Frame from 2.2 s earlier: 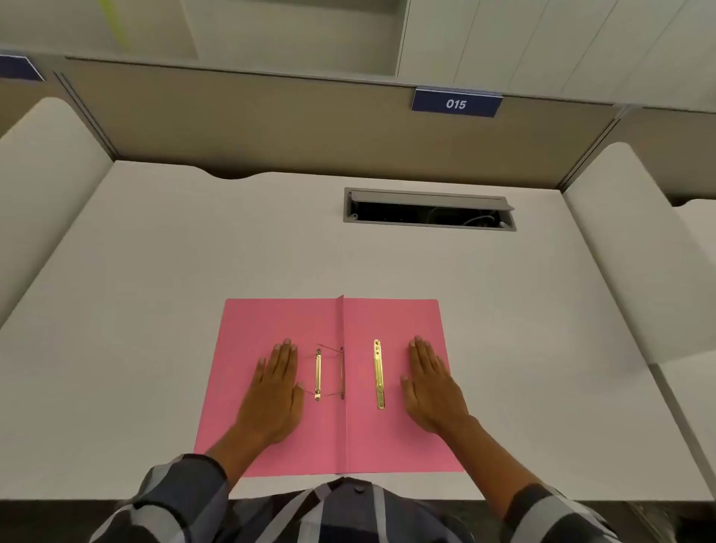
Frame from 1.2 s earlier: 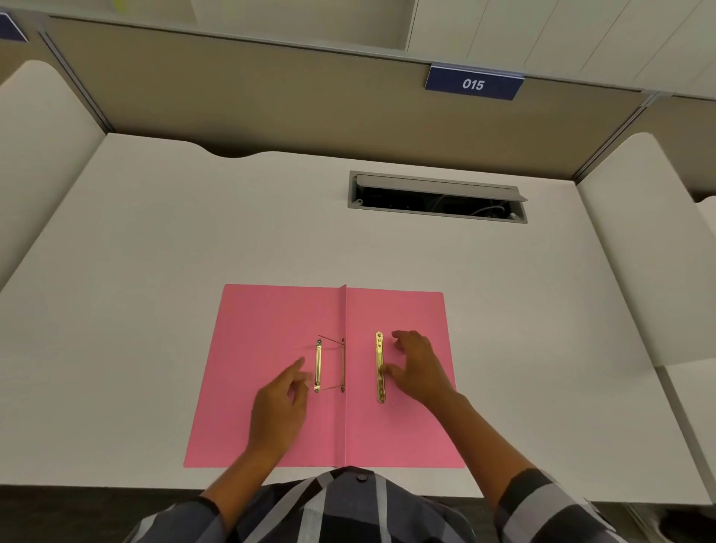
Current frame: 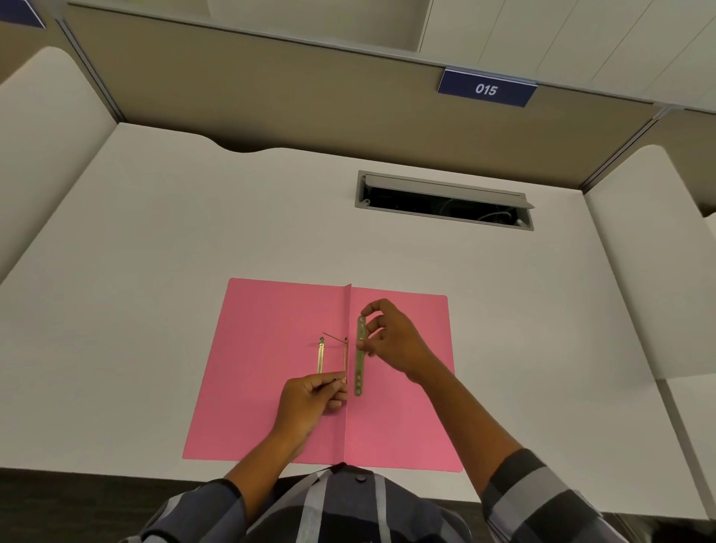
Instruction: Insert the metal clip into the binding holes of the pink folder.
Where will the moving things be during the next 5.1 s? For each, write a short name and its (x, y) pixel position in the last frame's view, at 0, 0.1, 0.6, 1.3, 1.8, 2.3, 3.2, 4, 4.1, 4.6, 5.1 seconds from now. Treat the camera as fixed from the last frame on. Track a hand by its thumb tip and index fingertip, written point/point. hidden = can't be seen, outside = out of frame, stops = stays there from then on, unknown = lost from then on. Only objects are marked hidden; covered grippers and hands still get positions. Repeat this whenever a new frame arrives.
gold metal clip strip with holes: (360, 356) (350, 352) (345, 360) (343, 362) (342, 361) (343, 362) (344, 360) (345, 364) (345, 365) (349, 366) (351, 367)
left hand: (336, 387)/(343, 375) (338, 389)/(345, 376) (337, 389)/(345, 377) (337, 392)/(345, 379) (322, 345)/(325, 331) (334, 349)/(341, 335) (335, 352)/(341, 337) (336, 400)/(345, 370) (340, 405)/(348, 371) (350, 409)/(353, 367) (349, 411)/(354, 368)
right hand: (361, 348)/(365, 319) (351, 344)/(357, 314) (344, 350)/(348, 322) (343, 353)/(346, 324) (344, 353)/(348, 327) (348, 355)/(350, 328) (346, 351)/(349, 325) (343, 356)/(345, 325) (343, 356)/(346, 324) (341, 352)/(344, 321) (363, 341)/(359, 340)

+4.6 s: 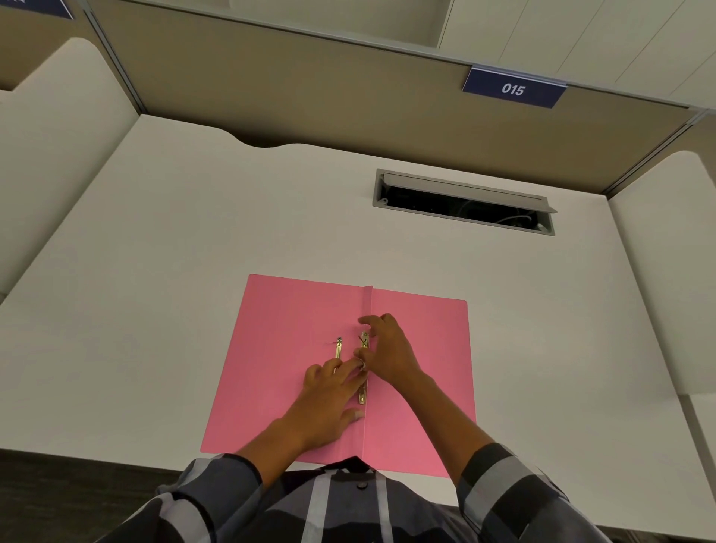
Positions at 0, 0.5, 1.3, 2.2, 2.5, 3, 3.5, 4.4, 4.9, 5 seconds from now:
left hand: (364, 411)/(367, 369) (363, 413)/(368, 369) (362, 413)/(367, 366) (361, 412)/(367, 365) (360, 411)/(368, 367) (323, 390)/(365, 366) (321, 386)/(367, 366) (330, 389)/(367, 367) stops
right hand: (356, 353)/(360, 322) (378, 342)/(373, 341) (374, 333)/(368, 331) (368, 335)/(364, 330) (369, 336)/(365, 328) (362, 390)/(369, 391) (370, 402)/(364, 401) (362, 401)/(352, 422) (365, 412)/(360, 423) (365, 413)/(361, 422)

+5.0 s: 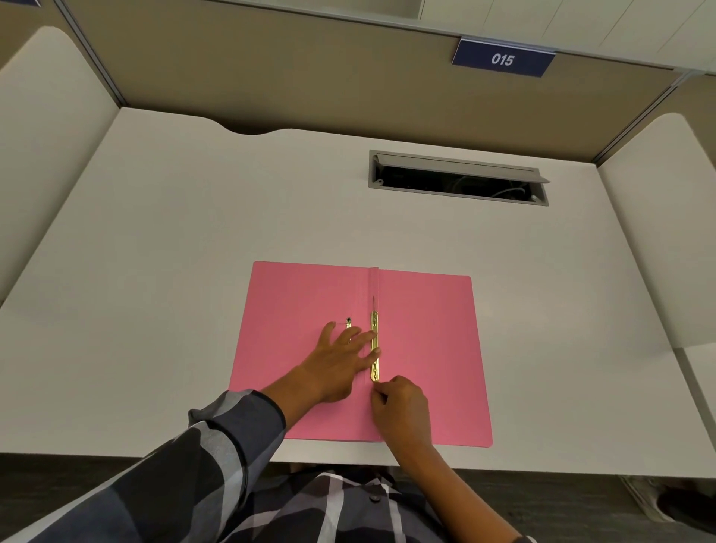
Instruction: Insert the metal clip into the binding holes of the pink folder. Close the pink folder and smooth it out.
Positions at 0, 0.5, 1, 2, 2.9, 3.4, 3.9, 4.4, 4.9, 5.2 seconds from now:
pink folder: (361, 352) (361, 352) (361, 352) (370, 350) (432, 348) (429, 354) (424, 354) (423, 356) (427, 355) (421, 330)
left hand: (341, 368)/(377, 345) (346, 367)/(377, 346) (262, 345)/(242, 336) (255, 311)/(267, 310) (413, 309)/(408, 295) (366, 349)/(357, 343) (376, 360)/(371, 357) (376, 372)/(374, 360) (377, 364)/(380, 353) (365, 338)/(373, 326)
right hand: (380, 388)/(376, 398) (373, 401)/(378, 383) (374, 402)/(384, 379) (375, 402)/(385, 377) (445, 349)/(423, 355) (524, 358)/(488, 370) (482, 386)/(493, 374) (471, 402)/(487, 376) (495, 382)/(501, 371) (496, 365)/(500, 350)

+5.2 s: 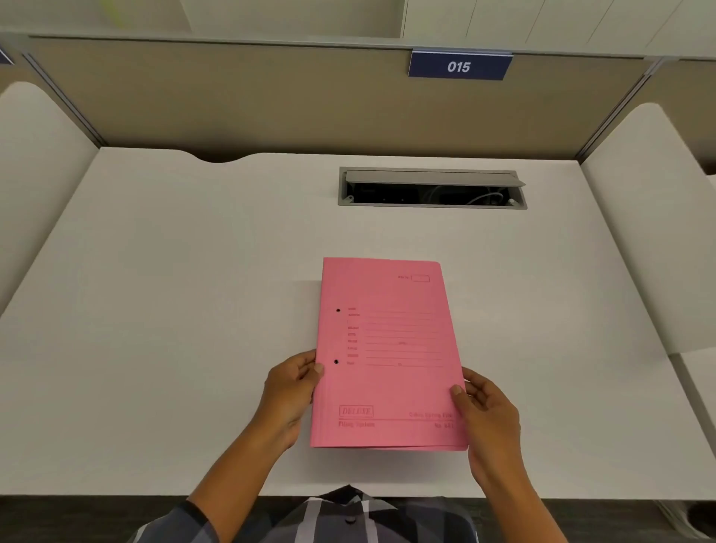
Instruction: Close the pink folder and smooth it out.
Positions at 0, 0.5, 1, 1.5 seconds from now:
pink folder: (386, 350) (298, 264) (240, 206) (249, 204)
left hand: (319, 364)/(327, 352) (227, 283)/(239, 267) (174, 212)/(187, 207) (195, 206)/(211, 207)
right hand: (458, 386)/(463, 370) (380, 298)/(376, 281) (308, 237)/(297, 225) (303, 226)/(285, 218)

